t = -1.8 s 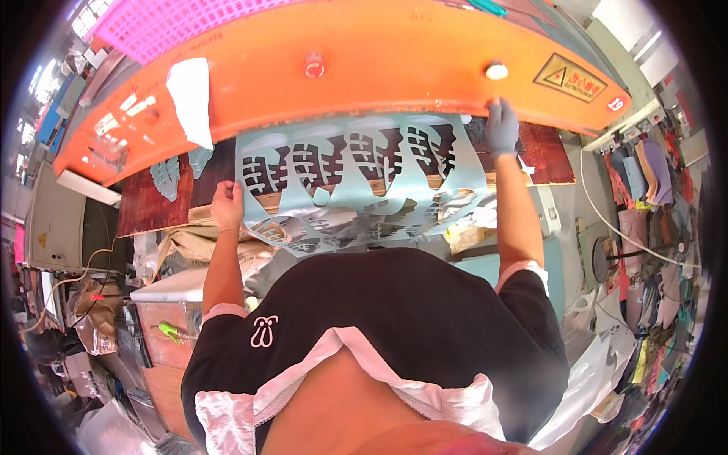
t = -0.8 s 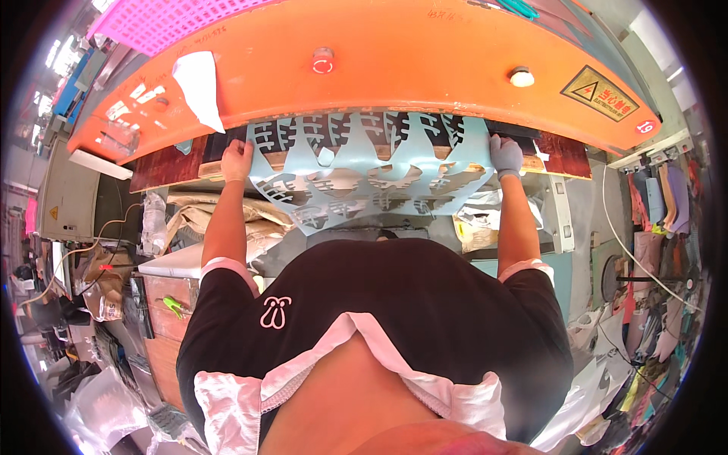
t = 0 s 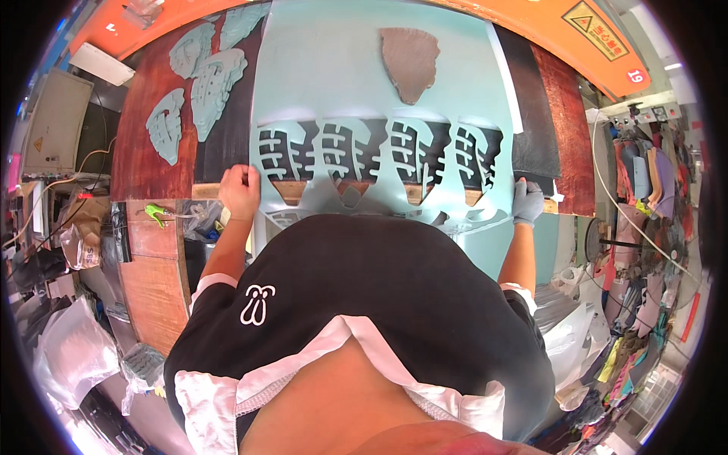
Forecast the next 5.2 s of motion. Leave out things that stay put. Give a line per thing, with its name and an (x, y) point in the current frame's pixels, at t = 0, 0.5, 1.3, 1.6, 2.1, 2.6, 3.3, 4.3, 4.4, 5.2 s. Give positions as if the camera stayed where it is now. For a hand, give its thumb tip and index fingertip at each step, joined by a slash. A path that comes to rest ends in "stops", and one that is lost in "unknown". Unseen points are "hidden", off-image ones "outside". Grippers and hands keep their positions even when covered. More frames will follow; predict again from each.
teal sheet with cut-outs: (381, 114) (390, 140) (390, 140) (390, 140) (390, 140) (390, 140) (389, 182) (383, 194) (382, 189) (393, 283)
sole-shaped metal cutting die: (409, 63) (412, 101) (458, 96) (473, 109) (471, 110) stops
red wooden sliding table with cutting mat: (358, 119) (386, 144) (386, 144) (386, 144) (386, 144) (392, 145) (387, 169) (387, 158) (389, 154) (375, 242)
left hand: (252, 165)/(249, 172) (332, 149)/(324, 126) (378, 137)/(377, 115) (380, 136)/(378, 114) (381, 133)/(380, 112) (268, 214)/(252, 194) (255, 206)/(243, 195) (238, 187)/(228, 180) (238, 187)/(227, 179) (289, 369)/(281, 364)
right hand: (522, 178)/(521, 186) (400, 114)/(426, 85) (453, 96)/(461, 82) (451, 117)/(476, 94) (491, 120)/(500, 110) (524, 226)/(530, 224) (537, 192)/(537, 187) (513, 191)/(507, 195) (513, 192)/(507, 197) (506, 330)/(513, 327)

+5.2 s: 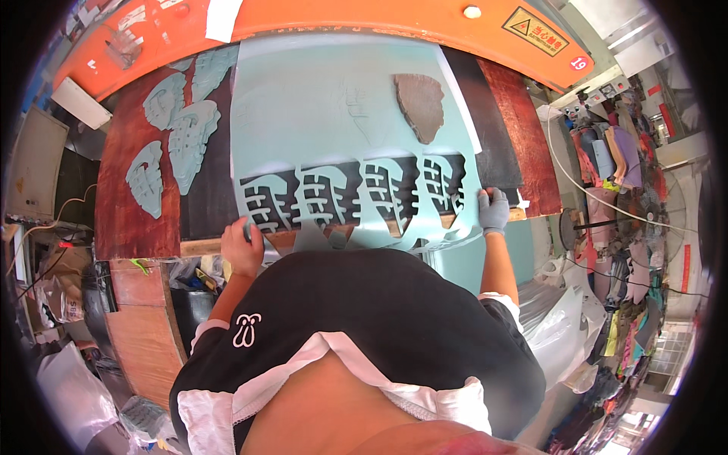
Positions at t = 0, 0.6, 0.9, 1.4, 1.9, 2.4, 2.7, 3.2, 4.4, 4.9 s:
sole-shaped metal cutting die: (420, 105) (421, 106) (419, 100) (451, 96) (441, 69) (405, 56) (406, 55) (411, 57) (422, 54) (420, 53)
left hand: (252, 226)/(244, 217) (249, 235)/(242, 225) (245, 223)/(238, 214) (265, 178)/(256, 160) (380, 157)/(375, 129) (384, 157)/(380, 128) (394, 122)/(382, 86) (397, 89)/(395, 55) (391, 76)/(408, 47) (394, 73)/(409, 45)
right hand: (481, 189)/(487, 189) (398, 116)/(428, 95) (399, 106)/(425, 87) (457, 89)/(448, 85) (436, 59)/(439, 65) (435, 55)/(433, 59) (451, 92)/(455, 93) (438, 101)/(442, 98) (433, 102)/(438, 94) (432, 100)/(437, 94)

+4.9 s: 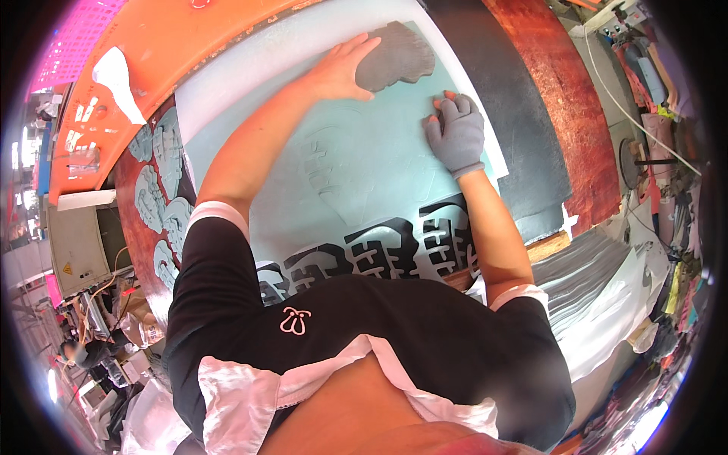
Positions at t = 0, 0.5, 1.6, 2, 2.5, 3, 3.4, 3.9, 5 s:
teal sheet with cut-outs: (344, 182) (344, 182) (349, 188) (349, 203) (352, 207) (362, 204) stops
sole-shaped metal cutting die: (392, 58) (381, 63) (387, 105) (387, 105) (387, 105) (398, 112) (401, 112) (408, 110) (414, 110)
left hand: (370, 91)/(376, 36) (391, 30)/(392, 23) (248, 210)/(226, 192) (251, 232)/(229, 214) (261, 232)/(235, 210) (363, 144)/(347, 104) (358, 153)/(350, 108) (368, 149)/(362, 105) (400, 89)/(391, 70)
right hand: (433, 118)/(440, 106) (432, 119)/(437, 105) (498, 169)/(497, 170) (499, 209)/(500, 212) (498, 222)/(506, 219) (444, 140)/(457, 104) (443, 144)/(455, 109) (456, 141)/(462, 115) (468, 150)/(477, 128)

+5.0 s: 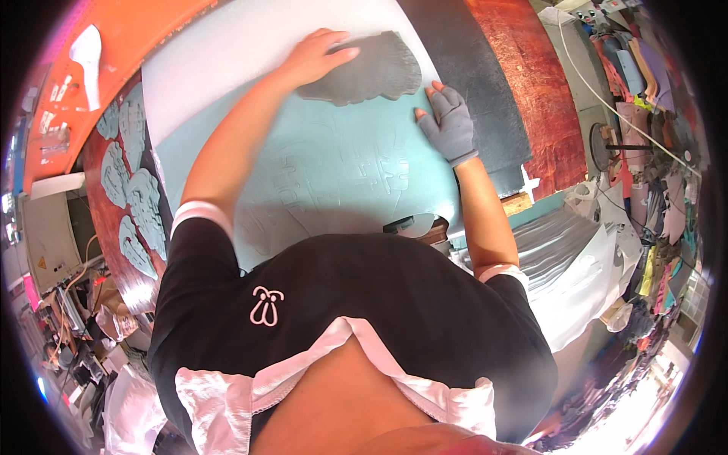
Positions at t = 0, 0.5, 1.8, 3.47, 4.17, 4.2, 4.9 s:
teal sheet with cut-outs: (324, 165) (324, 165) (324, 165) (322, 203) (342, 246) (343, 251) (362, 291)
sole-shaped metal cutting die: (364, 71) (353, 74) (358, 46) (358, 46) (358, 46) (358, 46) (430, 364)
red wooden sliding table with cutting mat: (324, 131) (324, 131) (308, 133) (325, 189) (359, 250) (360, 255) (366, 282)
left hand: (354, 53)/(348, 37) (376, 33)/(369, 36) (282, 259)/(278, 259) (276, 248)/(273, 253) (330, 343)/(327, 347) (332, 348)/(330, 351) (350, 396)/(350, 394)
right hand: (421, 110)/(430, 89) (417, 111)/(428, 90) (475, 188)/(480, 189) (468, 177)/(472, 173) (483, 295)/(485, 295) (483, 301)/(485, 301) (420, 324)/(408, 304)

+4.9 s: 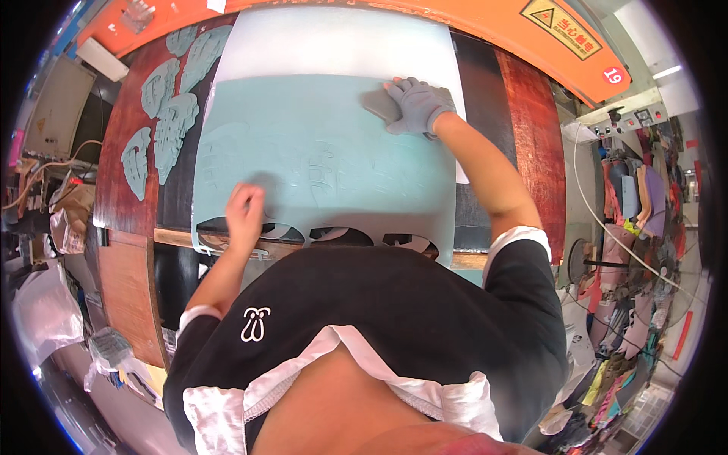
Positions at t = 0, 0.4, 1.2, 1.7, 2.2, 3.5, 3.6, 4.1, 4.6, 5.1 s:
teal sheet with cut-outs: (328, 162) (328, 162) (328, 162) (335, 149) (333, 148) (338, 143) stops
sole-shaped metal cutting die: (404, 106) (416, 88) (513, 139) (521, 143) stops
bunch of teal cut-out pieces: hidden hidden hidden hidden hidden hidden hidden hidden (423, 143) (479, 16)
left hand: (263, 193)/(263, 194) (346, 147)/(342, 123) (348, 141)/(343, 116) (347, 138)/(342, 113) (352, 132)/(345, 108) (395, 190)/(394, 201) (393, 190)/(390, 201) (400, 184)/(413, 193) (400, 174)/(419, 181) (405, 187)/(420, 196)
right hand: (394, 126)/(391, 85) (412, 105)/(410, 66) (491, 124)/(508, 110) (445, 132)/(453, 118) (424, 151)/(433, 129) (422, 190)/(423, 158) (421, 193)/(419, 160) (416, 198)/(419, 160) (434, 144)/(433, 143) outside/(498, 8)

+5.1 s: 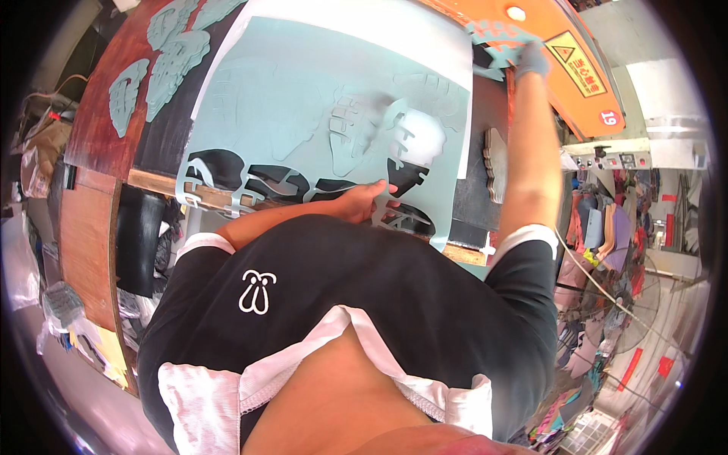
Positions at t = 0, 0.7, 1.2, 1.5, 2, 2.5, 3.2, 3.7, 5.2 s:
teal sheet with cut-outs: (330, 127) (312, 140) (310, 126) (305, 125) (295, 126) (295, 126) (299, 116) (297, 123) (317, 117)
bunch of teal cut-out pieces: (498, 45) (359, 121) (350, 136) (390, 83) (348, 5) (309, 64) (280, 111) outside outside
left hand: (384, 182)/(396, 192) (309, 157)/(330, 170) (316, 145)/(343, 151) (312, 151)/(336, 157) (275, 177)/(280, 171) (222, 149)/(221, 149) (246, 122)/(272, 124) (226, 124)/(234, 131) (218, 92)/(203, 73)
right hand: (528, 39)/(518, 44) (362, 141)/(360, 132) (357, 158)/(350, 137) (413, 62)/(418, 69) (361, 2)/(375, 5) (314, 53)/(324, 64) (284, 131)/(284, 108) outside outside

